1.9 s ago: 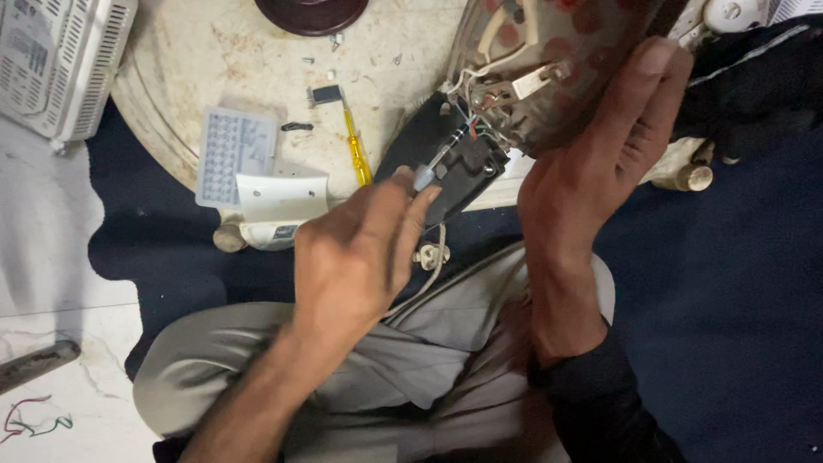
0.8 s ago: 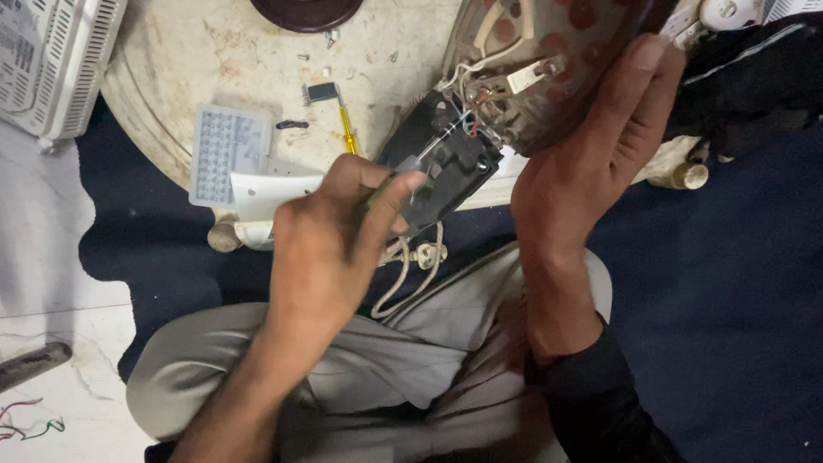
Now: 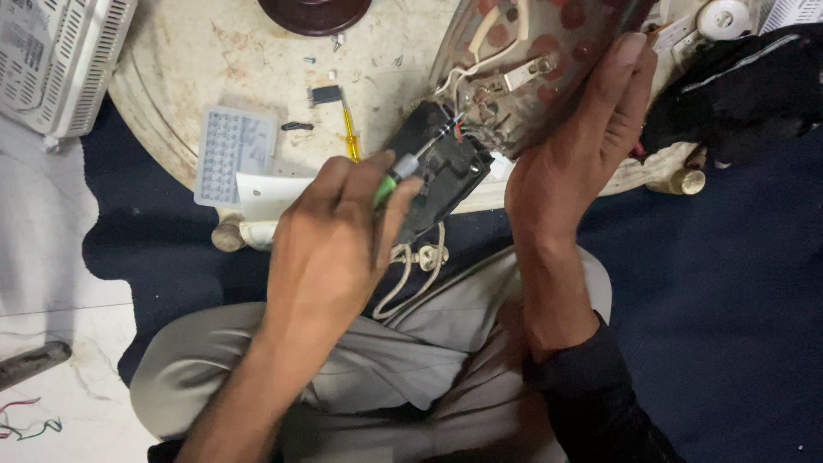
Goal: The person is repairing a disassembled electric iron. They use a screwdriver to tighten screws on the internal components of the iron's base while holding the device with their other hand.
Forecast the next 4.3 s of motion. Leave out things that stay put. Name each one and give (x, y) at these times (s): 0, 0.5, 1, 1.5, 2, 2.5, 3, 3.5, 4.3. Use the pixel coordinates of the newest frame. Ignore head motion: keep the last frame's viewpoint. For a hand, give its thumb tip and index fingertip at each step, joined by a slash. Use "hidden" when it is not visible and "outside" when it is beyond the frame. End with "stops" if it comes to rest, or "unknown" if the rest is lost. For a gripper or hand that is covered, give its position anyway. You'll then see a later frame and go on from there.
electric iron base: (540, 58) (540, 55) (546, 43) (543, 41) (548, 37) (546, 37) (545, 36) (541, 39) (545, 29)
left hand: (410, 188)/(385, 166) (414, 186)/(384, 161) (415, 179)/(384, 171) (411, 181)/(372, 157) (413, 188)/(368, 164) (408, 200)/(363, 164) (418, 195)/(376, 168) (410, 189)/(379, 178) (419, 196)/(389, 176)
right hand: (630, 67)/(581, 55) (629, 66)/(588, 39) (631, 59)/(597, 36) (632, 58)/(593, 34) (635, 56)/(585, 43) (636, 53)/(603, 16) (632, 55)/(591, 40) (626, 61)/(594, 38) (630, 57)/(587, 46)

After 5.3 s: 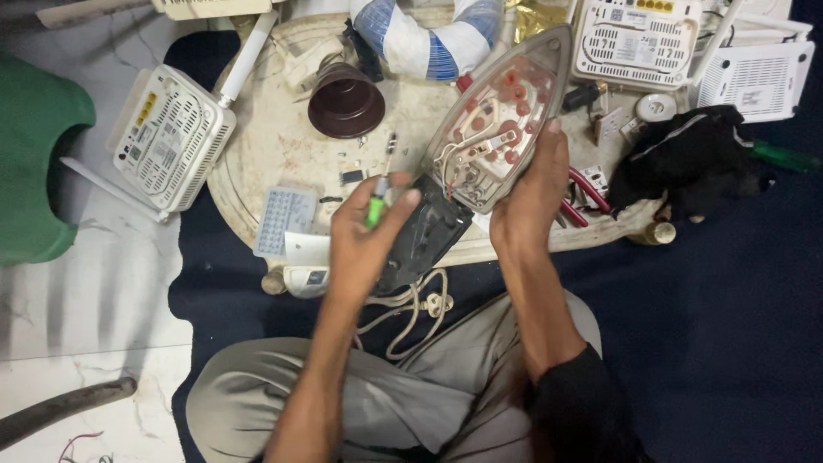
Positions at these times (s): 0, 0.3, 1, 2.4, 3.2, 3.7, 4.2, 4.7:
electric iron base: (503, 121) (496, 124) (490, 119) (488, 112) (500, 110) (499, 112) (491, 110) (479, 115)
green-handled screwdriver: (381, 189) (423, 187) (430, 179) (408, 176) (349, 166) (410, 191) (417, 186) (419, 189)
black plastic iron cover: (426, 231) (426, 231) (426, 231) (426, 231) (426, 231) (433, 219) stops
left hand: (411, 197)/(406, 183) (440, 187)/(428, 173) (441, 179)/(430, 173) (426, 175)/(426, 164) (364, 166)/(368, 160) (427, 198)/(412, 191) (424, 189)/(410, 177) (425, 193)/(414, 186)
right hand: (556, 127)/(529, 115) (556, 130)/(526, 119) (543, 134)/(517, 115) (533, 137)/(507, 138) (549, 131)/(523, 131) (550, 131)/(524, 130) (536, 136)/(510, 138) (519, 142)/(496, 153)

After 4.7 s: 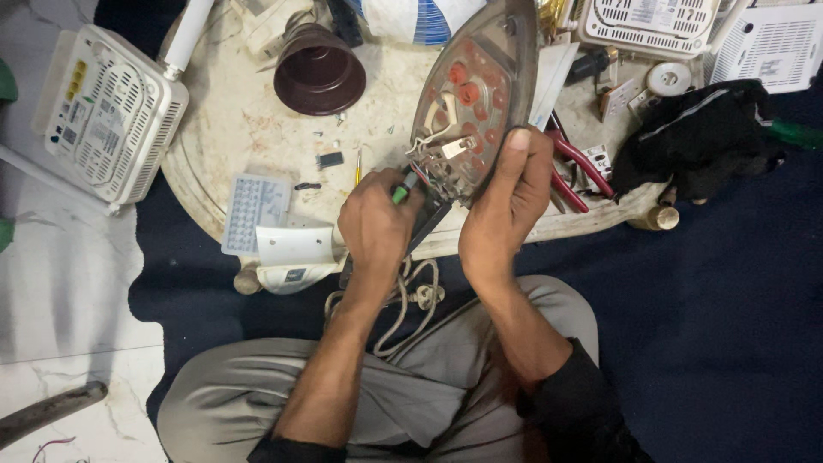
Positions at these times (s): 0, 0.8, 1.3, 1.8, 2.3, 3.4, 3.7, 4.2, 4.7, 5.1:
electric iron base: (473, 105) (469, 105) (475, 103) (473, 103) (481, 101) (492, 101) (482, 103) (488, 102) stops
green-handled screwdriver: (408, 184) (407, 187) (407, 187) (407, 187) (352, 165) (363, 201) (352, 177) (400, 218) (308, 204) (380, 208)
black plastic iron cover: (424, 219) (424, 219) (421, 220) (421, 218) (402, 230) (392, 213) (380, 212) (409, 213) (412, 232) (412, 232)
left hand: (415, 188)/(402, 180) (418, 193)/(402, 178) (422, 193)/(407, 189) (421, 191)/(405, 178) (363, 167)/(352, 166) (398, 210)/(377, 202) (380, 186)/(357, 172) (417, 225)/(392, 212) (320, 210)/(311, 189) (384, 224)/(372, 194)
right hand: (521, 140)/(493, 151) (517, 139)/(493, 140) (521, 138)/(495, 139) (521, 134)/(494, 138) (529, 128)/(499, 133) (551, 126)/(525, 114) (532, 115)/(506, 114) (550, 103)/(525, 91) (555, 114)/(529, 103) (551, 115)/(525, 99)

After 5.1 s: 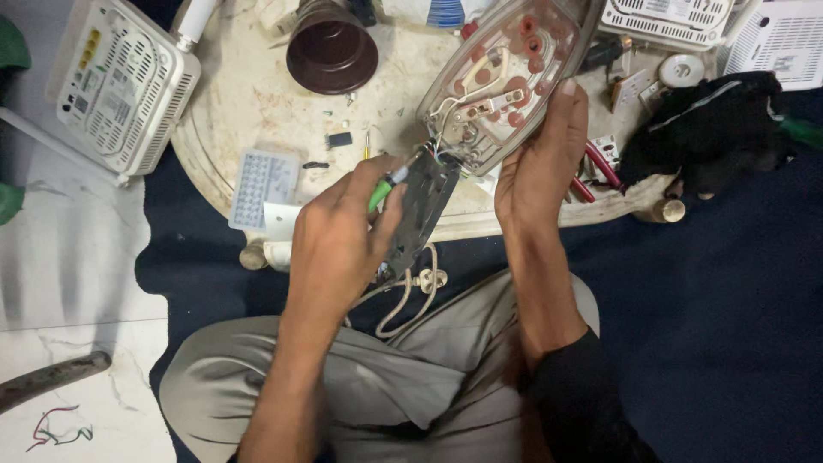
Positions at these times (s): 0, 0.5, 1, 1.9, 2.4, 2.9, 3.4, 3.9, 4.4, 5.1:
green-handled screwdriver: (397, 176) (405, 164) (406, 186) (408, 175) (396, 174) (391, 162) (404, 151) (399, 153) stops
left hand: (400, 194)/(390, 162) (407, 176)/(402, 145) (408, 199)/(394, 178) (409, 188)/(395, 166) (396, 194)/(376, 174) (417, 173)/(407, 161) (434, 154)/(428, 154) (428, 155)/(422, 156) (431, 165)/(430, 162) (427, 163)/(421, 166)

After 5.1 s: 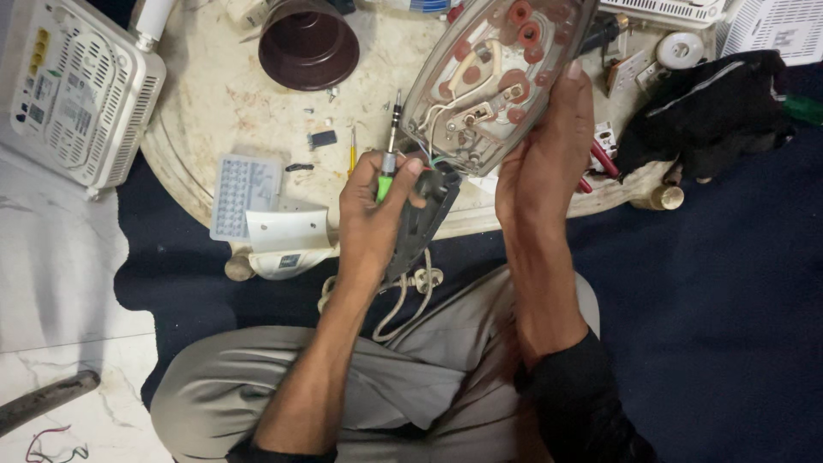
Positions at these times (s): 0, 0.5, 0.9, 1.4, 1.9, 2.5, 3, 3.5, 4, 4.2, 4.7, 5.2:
green-handled screwdriver: (388, 162) (392, 163) (390, 162) (380, 154) (387, 157) (419, 201) (417, 192) (406, 184) stops
black plastic iron cover: (424, 216) (427, 217) (424, 216) (423, 217) (420, 218) (428, 195) stops
left hand: (417, 166)/(411, 168) (421, 167)/(415, 171) (420, 167)/(413, 169) (412, 159)/(400, 169) (417, 165)/(406, 166) (419, 231)/(414, 182) (414, 213)/(410, 180) (402, 208)/(398, 168) (404, 206)/(398, 168) (404, 208)/(398, 168) stops
right hand: (578, 77)/(538, 57) (582, 77)/(555, 55) (579, 75)/(545, 61) (573, 74)/(542, 54) (571, 74)/(532, 61) (573, 80)/(546, 56) (570, 78)/(537, 65) (572, 79)/(538, 71) (570, 75)/(533, 77) (569, 78)/(536, 74) (569, 76)/(532, 80) (570, 79)/(534, 80)

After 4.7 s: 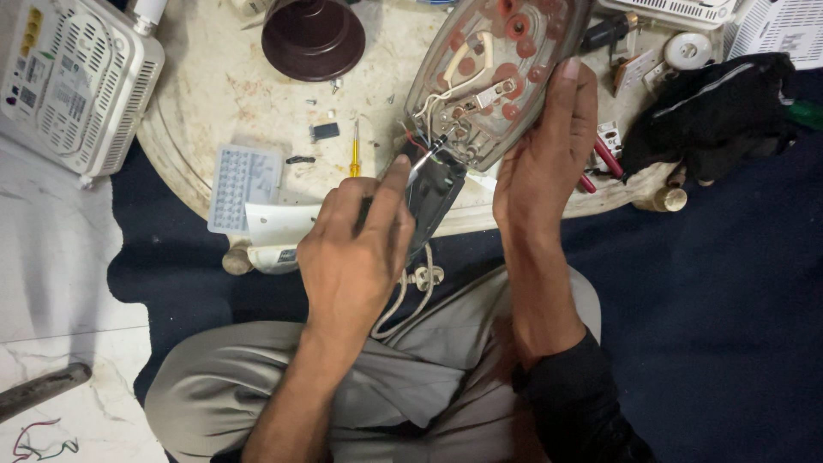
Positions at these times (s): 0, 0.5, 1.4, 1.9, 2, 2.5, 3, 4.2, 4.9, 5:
green-handled screwdriver: (413, 176) (413, 175) (418, 195) (418, 192) (419, 196) (409, 199) (406, 184) (408, 158) (409, 149) (407, 147)
left hand: (400, 206)/(404, 161) (399, 204)/(403, 161) (421, 213)/(407, 194) (420, 211)/(408, 192) (421, 215)/(408, 197) (413, 219)/(402, 197) (408, 203)/(394, 176) (406, 183)/(395, 140) (404, 182)/(395, 139) (398, 181)/(392, 136)
right hand: (576, 73)/(539, 77) (576, 77)/(540, 77) (582, 73)/(555, 62) (577, 83)/(553, 69) (578, 79)/(553, 66) (585, 75)/(555, 60) (585, 69)/(554, 57) (565, 77)/(536, 91) (558, 82)/(529, 94) (555, 82)/(524, 98)

